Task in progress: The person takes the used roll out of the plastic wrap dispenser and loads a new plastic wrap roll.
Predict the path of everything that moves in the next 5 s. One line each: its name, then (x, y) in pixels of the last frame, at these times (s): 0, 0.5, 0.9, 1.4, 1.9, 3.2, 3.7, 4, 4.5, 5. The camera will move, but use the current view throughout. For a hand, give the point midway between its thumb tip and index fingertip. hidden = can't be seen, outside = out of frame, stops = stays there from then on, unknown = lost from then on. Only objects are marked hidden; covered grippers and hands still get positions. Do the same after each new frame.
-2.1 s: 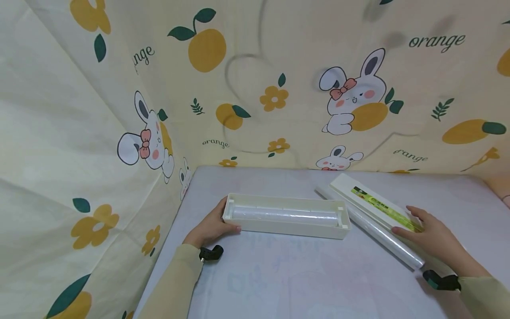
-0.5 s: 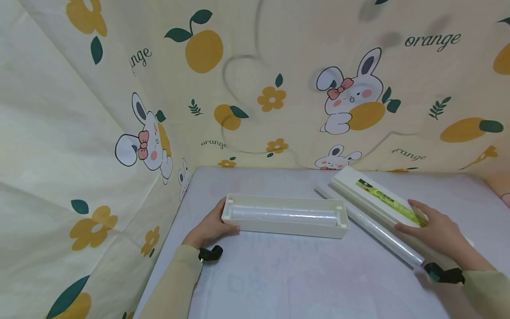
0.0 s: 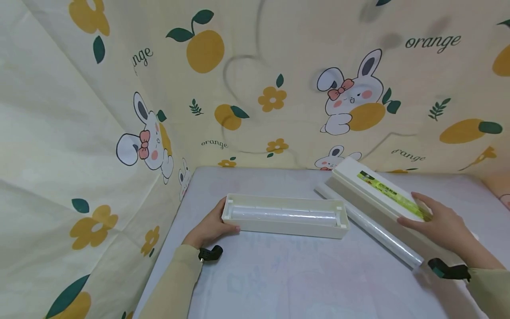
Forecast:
white dispenser lid with green label: (397, 198) (386, 195) (366, 191) (341, 191) (328, 195) (291, 200) (285, 202) stops
right hand: (410, 205) (398, 200) (380, 198) (354, 197) (342, 200) (303, 204) (297, 206) (296, 207) (311, 209) (334, 209)

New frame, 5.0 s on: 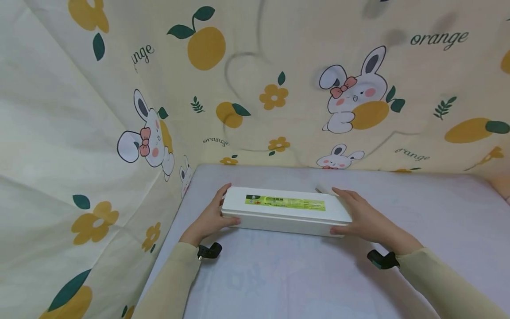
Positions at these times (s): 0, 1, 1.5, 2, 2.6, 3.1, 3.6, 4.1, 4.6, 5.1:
left hand: (241, 201) (241, 201) (241, 202) (242, 202) (241, 202) (241, 203) (240, 203) (240, 203) (240, 204) (231, 191)
right hand: (335, 209) (337, 205) (337, 204) (338, 206) (338, 210) (338, 211) (338, 211) (337, 212) (336, 212) (344, 203)

